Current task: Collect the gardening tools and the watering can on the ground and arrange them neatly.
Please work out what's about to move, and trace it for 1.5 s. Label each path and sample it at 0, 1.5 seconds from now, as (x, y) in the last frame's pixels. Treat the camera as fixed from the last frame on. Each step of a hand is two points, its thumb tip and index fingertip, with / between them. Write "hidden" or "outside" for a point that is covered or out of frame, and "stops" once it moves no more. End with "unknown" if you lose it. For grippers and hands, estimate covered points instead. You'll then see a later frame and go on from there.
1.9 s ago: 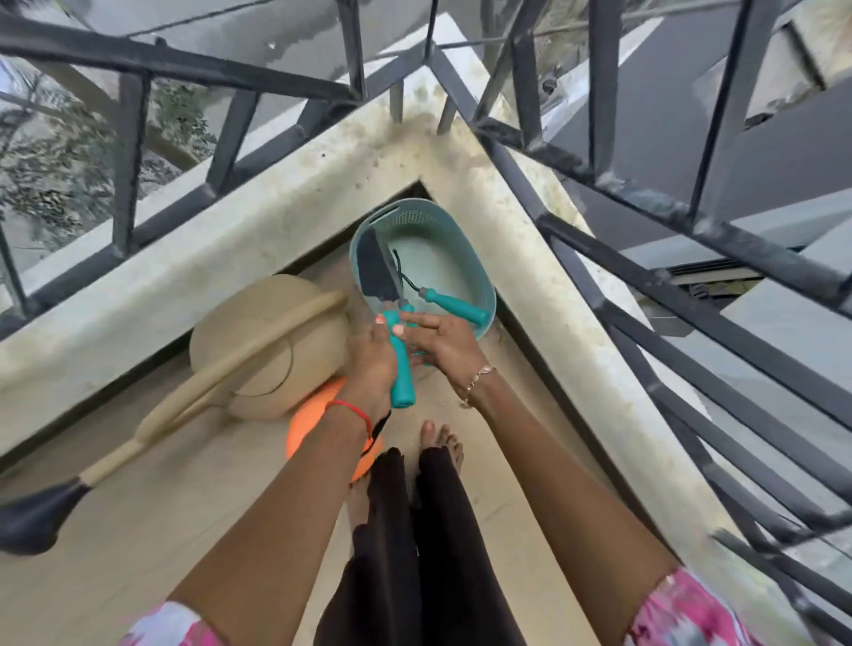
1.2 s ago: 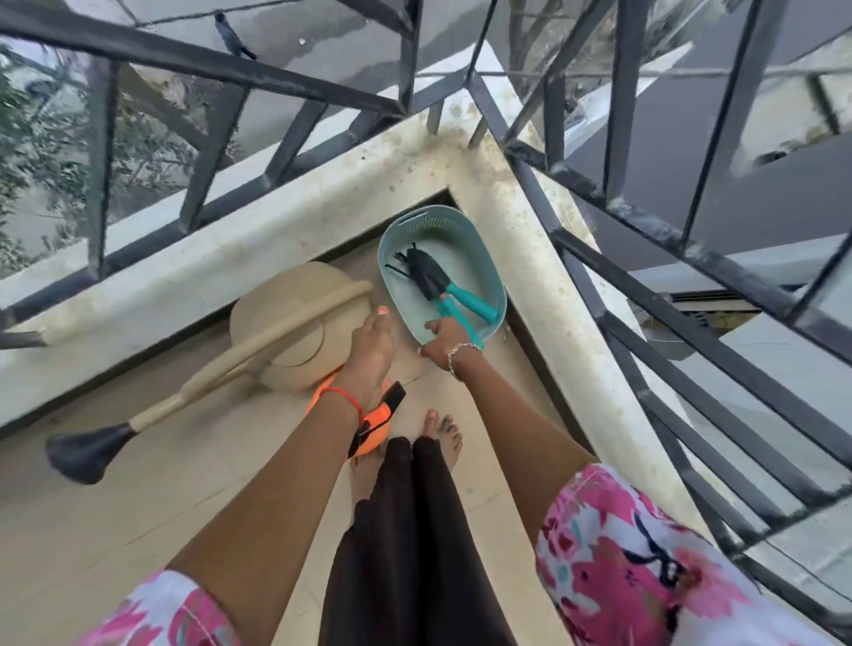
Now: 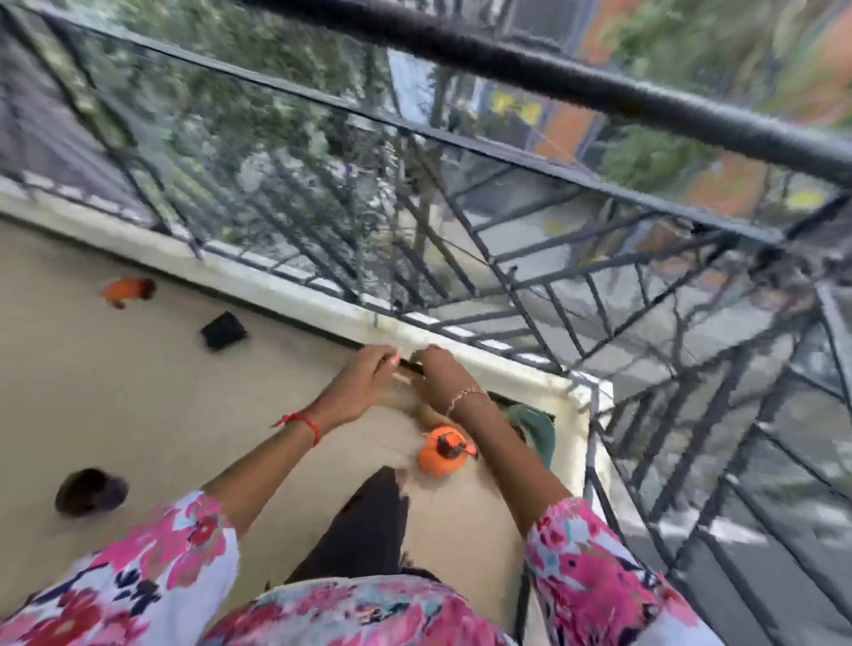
left hand: (402, 358)/(401, 371) outside
right hand: (414, 374)/(413, 365) outside

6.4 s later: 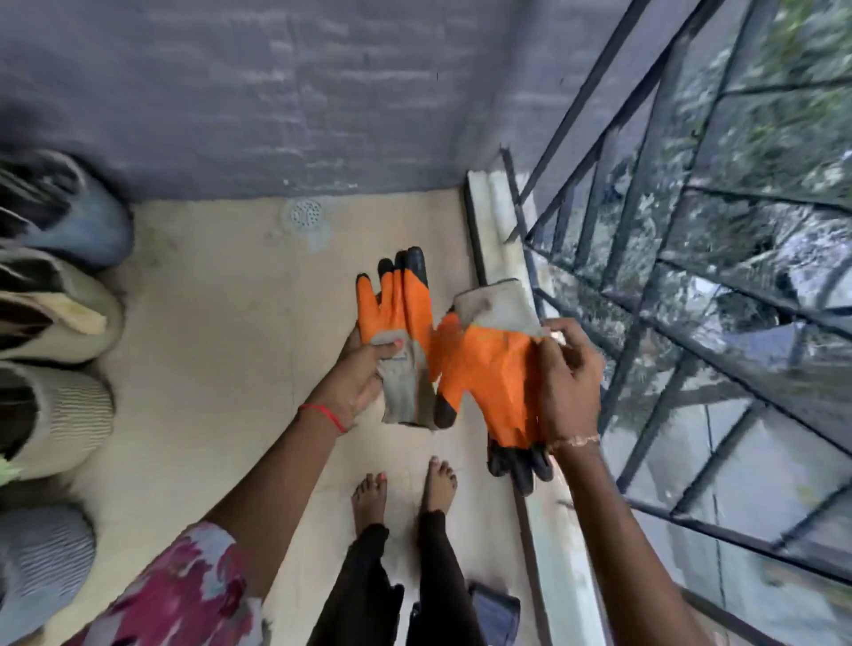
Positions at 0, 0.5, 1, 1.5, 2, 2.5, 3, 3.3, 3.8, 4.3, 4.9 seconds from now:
orange and grey gardening glove: (398, 336) hidden hidden hidden hidden hidden hidden outside outside outside hidden
orange and grey gardening glove: (495, 380) hidden hidden hidden hidden hidden hidden outside outside outside hidden

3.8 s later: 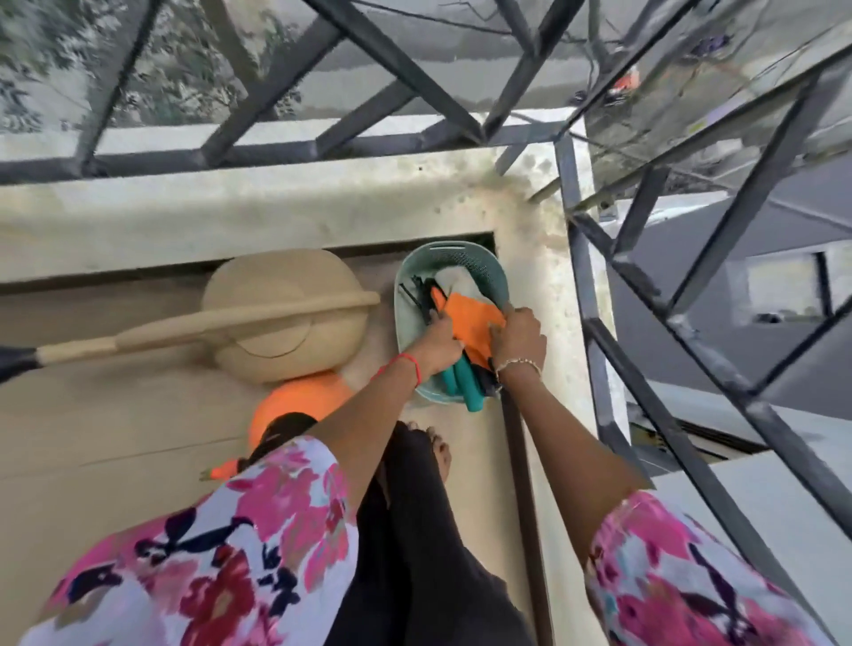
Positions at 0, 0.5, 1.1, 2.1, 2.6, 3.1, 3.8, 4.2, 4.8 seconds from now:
orange and grey gardening glove: (446, 306) (473, 397) hidden hidden hidden hidden hidden hidden hidden
orange and grey gardening glove: (473, 324) (502, 405) hidden hidden hidden hidden hidden hidden hidden
left hand: (451, 353)/(444, 327) (159, 529)/(253, 419) unknown
right hand: (499, 321)/(509, 310) (336, 443)/(346, 423) unknown

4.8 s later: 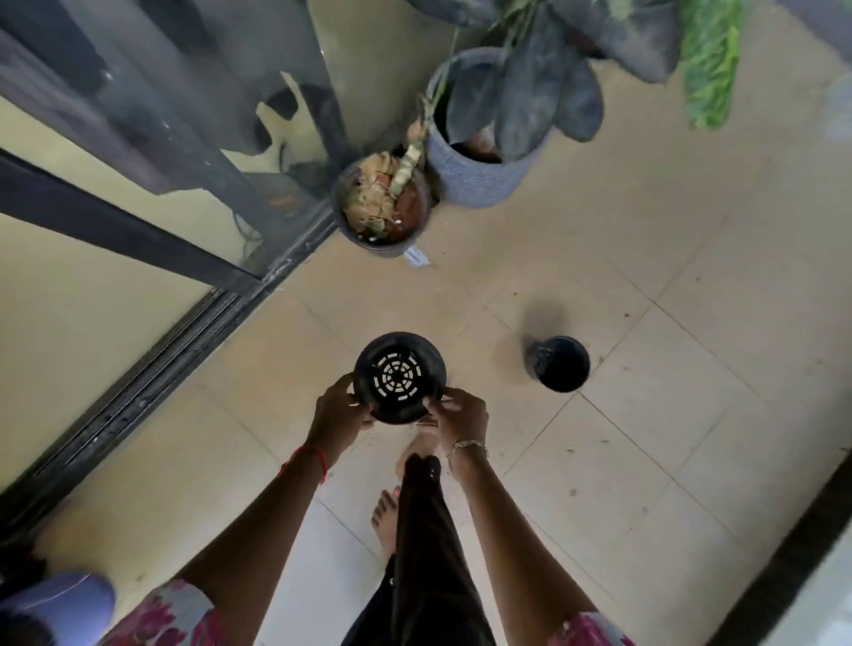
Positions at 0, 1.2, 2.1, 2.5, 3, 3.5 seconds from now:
small black plastic pot: (399, 377) (326, 260) stops
small black plastic pot: (558, 362) (558, 362) (554, 364) (463, 337) (373, 288) (378, 291)
left hand: (372, 409)/(370, 379) (357, 313)/(353, 311) (532, 351)/(542, 340) (437, 333)/(442, 320) (352, 299)/(351, 288) (364, 315)/(352, 323)
right hand: (422, 404)/(428, 399) (392, 298)/(411, 294) (570, 382)/(574, 370) (491, 351)/(489, 334) (387, 301)/(395, 287) (394, 307)/(407, 290)

